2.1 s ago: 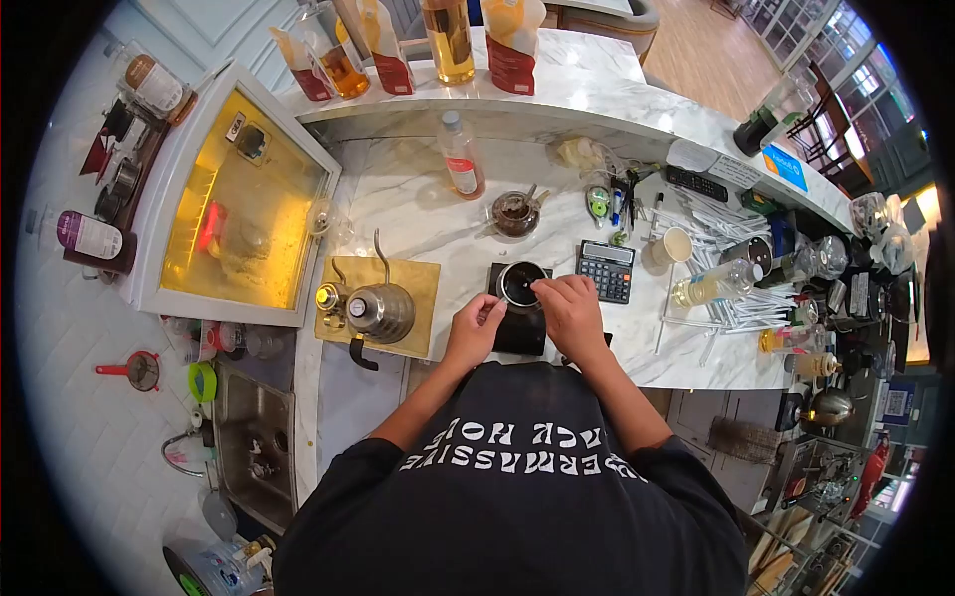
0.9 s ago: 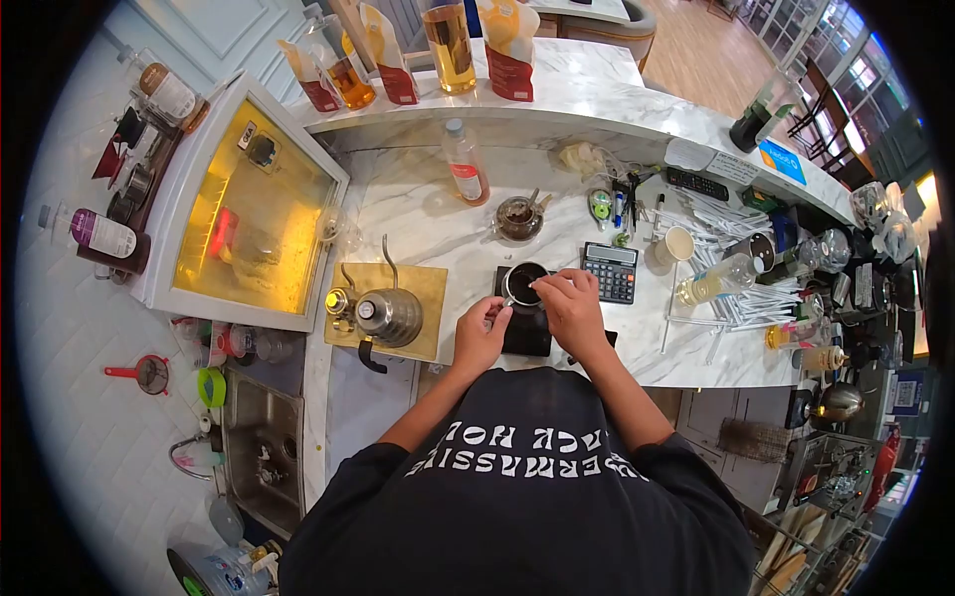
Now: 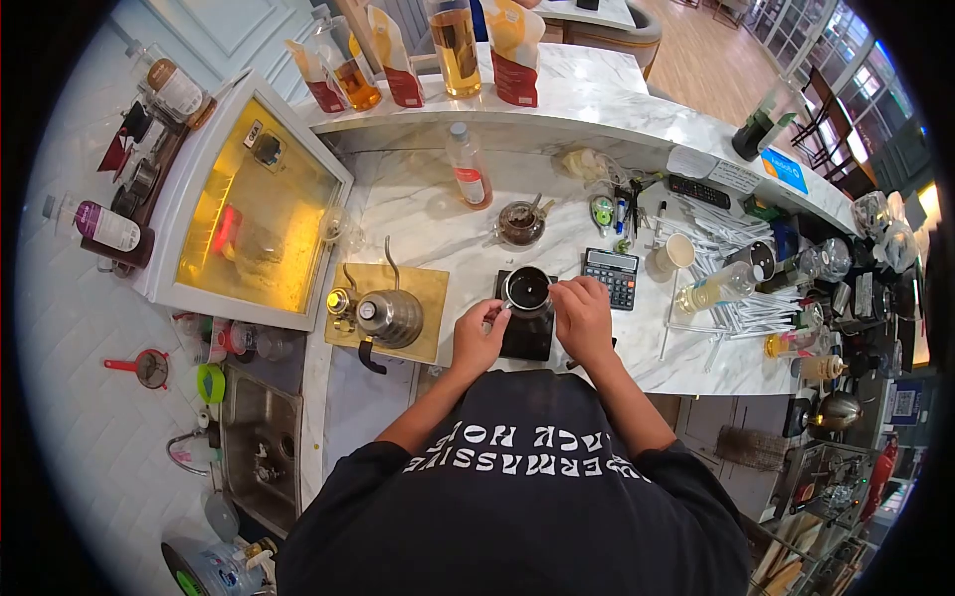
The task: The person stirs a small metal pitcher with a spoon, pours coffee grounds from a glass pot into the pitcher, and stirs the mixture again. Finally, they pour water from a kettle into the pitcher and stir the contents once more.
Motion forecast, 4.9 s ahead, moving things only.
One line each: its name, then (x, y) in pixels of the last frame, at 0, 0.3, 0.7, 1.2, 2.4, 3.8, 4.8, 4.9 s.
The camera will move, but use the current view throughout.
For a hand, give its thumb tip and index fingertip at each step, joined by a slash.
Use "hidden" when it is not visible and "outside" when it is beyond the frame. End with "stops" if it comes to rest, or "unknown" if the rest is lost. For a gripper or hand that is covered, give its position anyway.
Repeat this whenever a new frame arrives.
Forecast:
glass pot of coffee grounds: (521, 223) (521, 223) (521, 223) (521, 223) (521, 223) (521, 223) (502, 257) (505, 275)
dark stirring spoon: (545, 288) (547, 285) (557, 283) (625, 321) (615, 339) hidden hidden hidden
metal scooping spoon: (534, 207) (534, 207) (534, 207) (534, 207) (534, 207) (534, 207) (538, 285) (531, 299)
left hand: (506, 309)/(500, 301) (506, 310)/(501, 301) (497, 312)/(494, 307) (513, 346)/(513, 340) (511, 347)/(512, 343) (499, 233)/(492, 233) (470, 296)/(466, 305) (473, 318)/(467, 327)
right hand: (557, 298)/(552, 285) (556, 298)/(552, 284) (571, 295)/(569, 280) (646, 327)/(648, 313) (610, 340)/(618, 327) (558, 255)/(561, 239) (540, 300)/(545, 260) (526, 326)/(529, 287)

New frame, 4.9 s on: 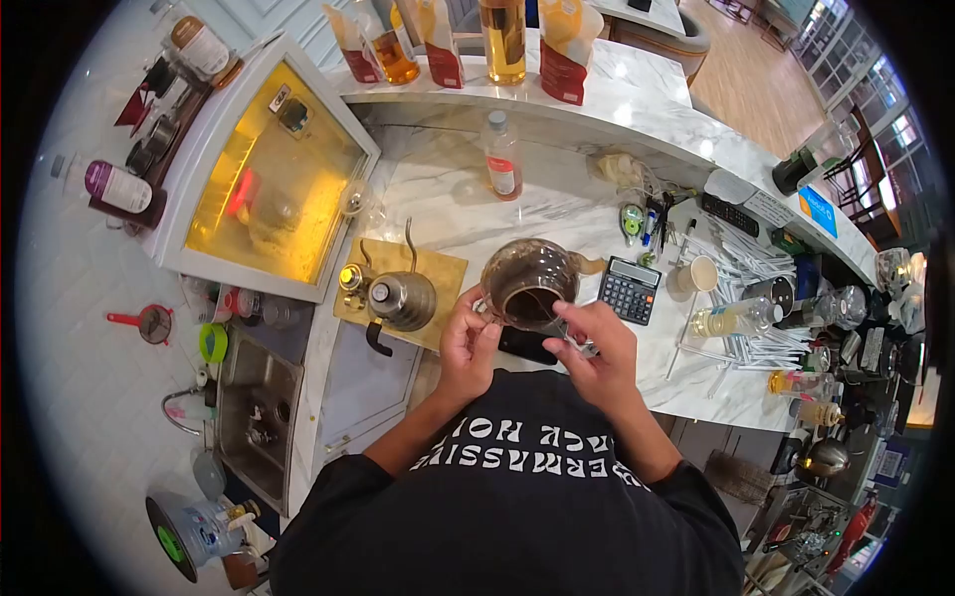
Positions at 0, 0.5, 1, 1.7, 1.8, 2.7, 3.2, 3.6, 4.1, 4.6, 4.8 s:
glass pot of coffee grounds: (530, 282) (536, 330) (522, 328) (496, 319) (495, 314) (516, 271) (493, 268) (477, 275) (492, 308) (479, 292) (476, 288)
metal scooping spoon: (555, 314) (559, 380) (541, 398) (519, 378) (519, 371) (558, 292) (601, 285) (598, 293) (516, 352) (480, 341) (473, 335)
left hand: (491, 321)/(483, 329) (503, 367)/(486, 375) (493, 366)/(475, 373) (470, 359)/(451, 369) (469, 356)/(450, 366) (490, 309)/(480, 319) (473, 297)/(474, 311) (459, 304)/(459, 318) (457, 338)/(448, 345) (442, 322)/(434, 327) (440, 317)/(430, 322)
right hand: (545, 341)/(555, 303) (555, 391)/(559, 377) (541, 408)/(547, 401) (525, 384)/(525, 376) (529, 377)/(530, 367) (570, 288)/(560, 280) (621, 288)/(614, 278) (603, 308)/(603, 300) (532, 370)/(526, 362) (490, 356)/(485, 342) (486, 350)/(481, 335)

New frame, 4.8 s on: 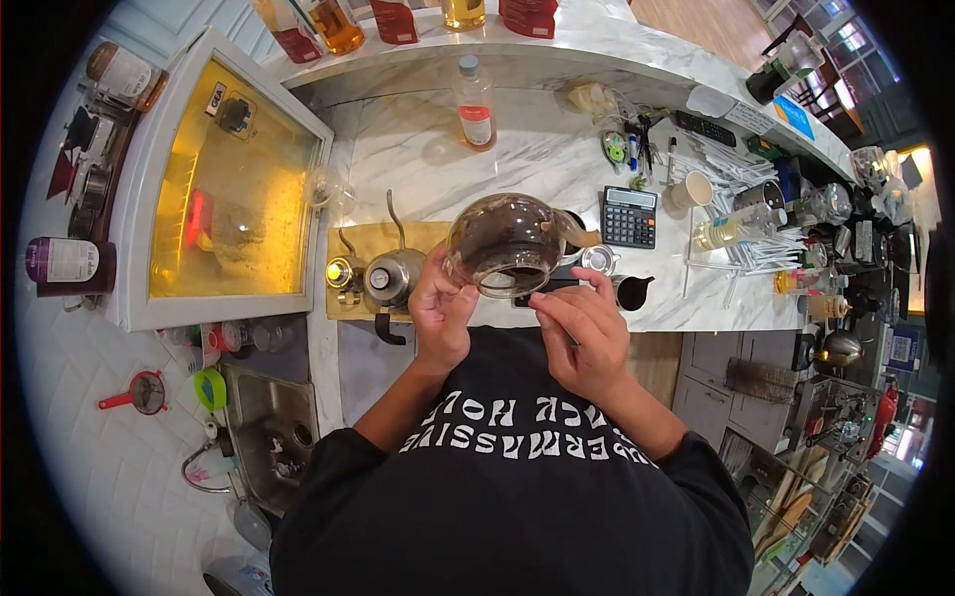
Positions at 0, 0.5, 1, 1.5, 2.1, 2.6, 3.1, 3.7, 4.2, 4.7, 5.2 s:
glass pot of coffee grounds: (506, 244) (491, 236) (521, 229) (497, 217) (495, 215) (501, 245) (468, 261) (492, 263) (489, 246) (506, 228) (497, 218)
metal scooping spoon: (530, 297) (513, 283) (560, 244) (607, 236) (597, 238) (526, 285) (481, 306) (505, 313) (530, 290) (545, 244) (607, 242)
left hand: (469, 287)/(458, 295) (455, 278)/(444, 286) (490, 258)/(476, 270) (472, 242)/(466, 259) (466, 240)/(460, 256) (456, 278)/(449, 289) (429, 303)/(422, 310) (453, 305)/(440, 313) (458, 288)/(449, 298) (480, 256)/(473, 271) (473, 246)/(469, 262)
right hand: (539, 310)/(537, 294) (528, 298)/(525, 286) (580, 243)/(568, 234) (638, 240)/(627, 232) (606, 259)/(606, 249) (539, 301)/(537, 293) (491, 319)/(482, 309) (518, 323)/(509, 314) (531, 297)/(525, 282) (571, 241)/(556, 236) (622, 250)/(613, 242)

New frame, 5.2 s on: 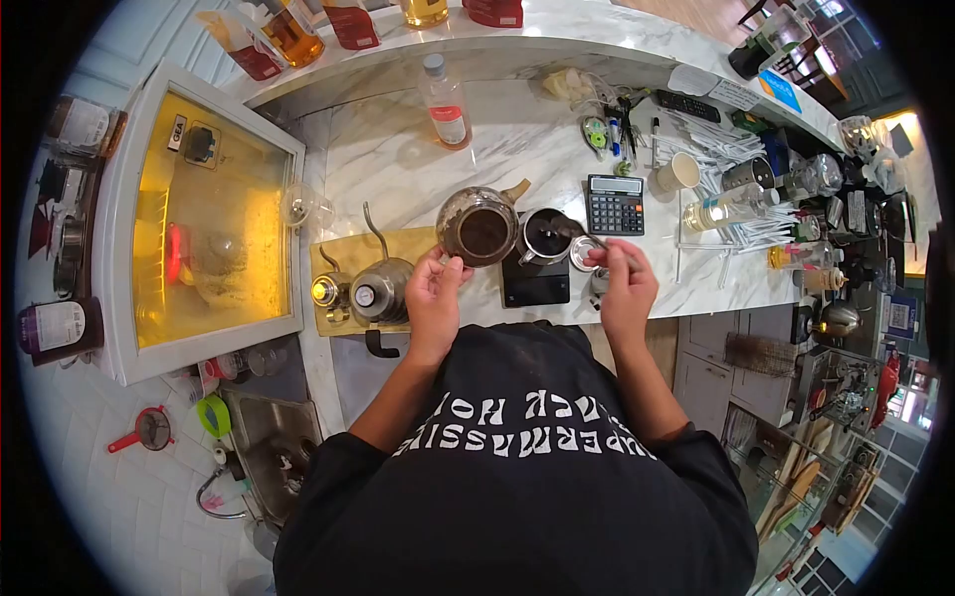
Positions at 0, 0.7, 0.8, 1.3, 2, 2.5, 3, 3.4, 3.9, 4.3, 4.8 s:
glass pot of coffee grounds: (477, 225) (475, 233) (479, 243) (476, 249) (479, 239) (484, 232) (478, 231) (468, 228) (482, 248) (477, 254) (479, 256)
metal scooping spoon: (594, 240) (549, 272) (524, 295) (504, 302) (517, 271) (539, 249) (602, 234) (587, 236) (510, 301) stops
left hand: (455, 256)/(453, 273) (447, 278)/(440, 290) (444, 287)/(438, 297) (442, 298)/(434, 304) (457, 280)/(444, 293) (462, 265)/(455, 279) (458, 261)/(454, 279) (448, 262)/(445, 281) (449, 291)/(444, 300) (447, 301)/(438, 305) (453, 304)/(441, 309)
right hand: (611, 248)/(601, 240) (588, 300)/(580, 283) (550, 309)/(544, 298) (518, 316)/(509, 307) (533, 266)/(512, 259) (569, 245)/(549, 239) (620, 238)/(607, 228) (596, 255)/(595, 241) (527, 315)/(518, 305) stops

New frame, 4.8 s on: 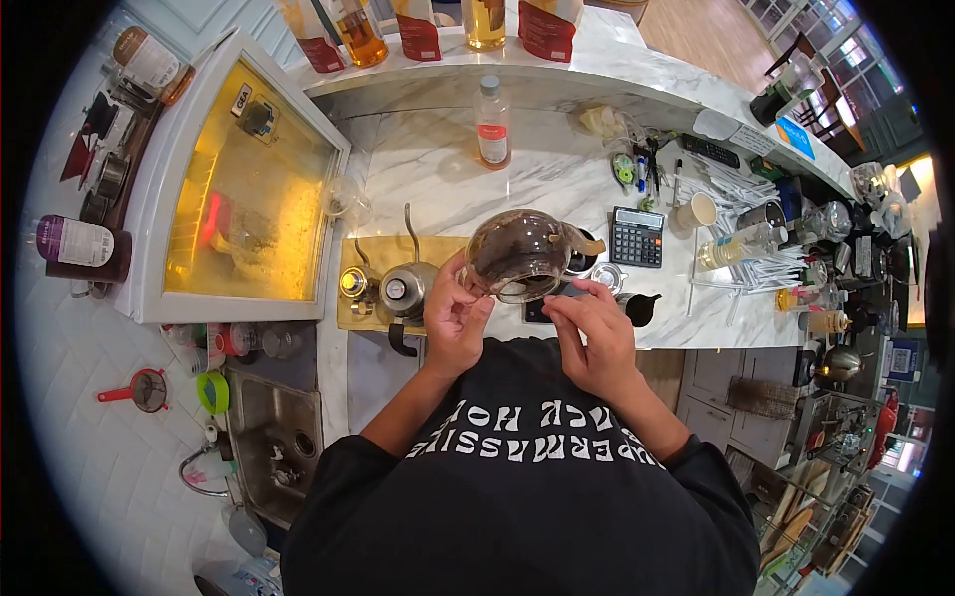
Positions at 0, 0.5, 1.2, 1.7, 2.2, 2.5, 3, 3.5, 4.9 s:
glass pot of coffee grounds: (518, 255) (522, 258) (522, 245) (501, 253) (553, 254) (561, 258) (569, 246) (576, 243) (570, 236)
metal scooping spoon: (542, 299) (556, 282) (633, 266) (623, 246) (639, 299) (613, 297) (617, 285) (621, 281) (610, 262)
left hand: (489, 295)/(476, 300) (498, 296)/(484, 304) (503, 277)/(498, 291) (486, 291)/(486, 306) (530, 300)/(524, 310) (537, 305)/(527, 314) (550, 292)/(539, 300) (555, 288)/(543, 297) (551, 272)/(540, 284)
right hand: (554, 311)/(551, 299) (573, 280)/(558, 273) (657, 269)/(644, 261) (631, 261)/(630, 249) (665, 305)/(664, 298) (628, 313)/(627, 303) (630, 302)/(629, 290) (631, 298)/(631, 285) (621, 260)/(603, 255)

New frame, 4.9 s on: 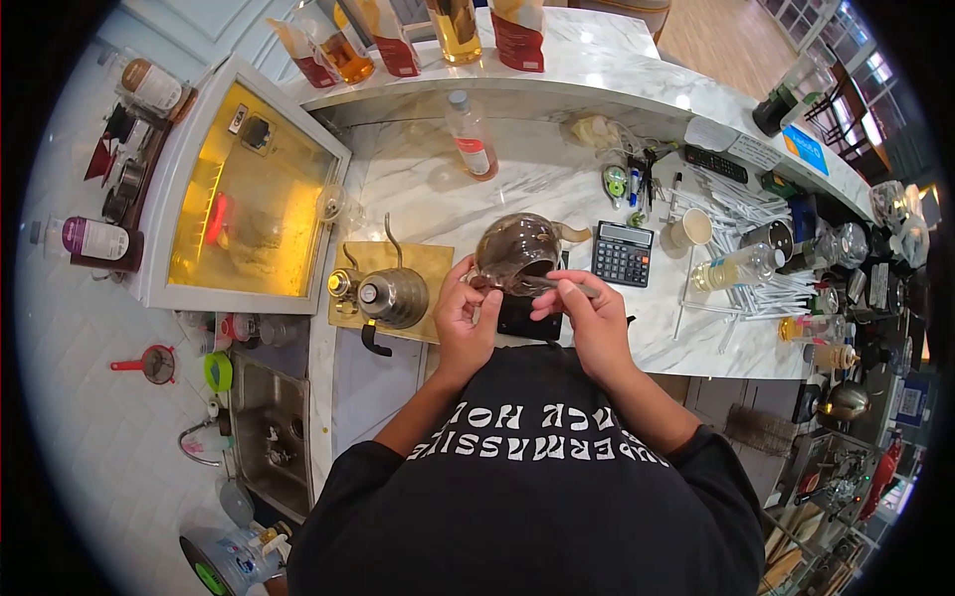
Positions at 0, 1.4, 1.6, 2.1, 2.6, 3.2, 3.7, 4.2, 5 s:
glass pot of coffee grounds: (518, 253) (488, 244) (502, 252) (515, 265) (511, 264) (512, 262) (516, 262) (516, 261) (479, 249)
metal scooping spoon: (551, 282) (576, 271) (547, 291) (536, 304) (539, 301) (537, 302) (539, 298) (550, 283) (581, 264)
left hand: (495, 289)/(484, 300) (468, 280)/(466, 295) (476, 287)/(475, 299) (486, 303)/(480, 312) (486, 302)/(478, 312) (486, 302)/(479, 311) (490, 301)/(481, 310) (494, 296)/(486, 307) (464, 281)/(465, 297)
right hand: (562, 281)/(545, 274) (592, 295)/(589, 278) (570, 310)/(566, 295) (550, 324)/(543, 305) (557, 319)/(549, 305) (552, 320)/(543, 304) (553, 317)/(546, 302) (568, 282)/(550, 277) (597, 269)/(587, 258)

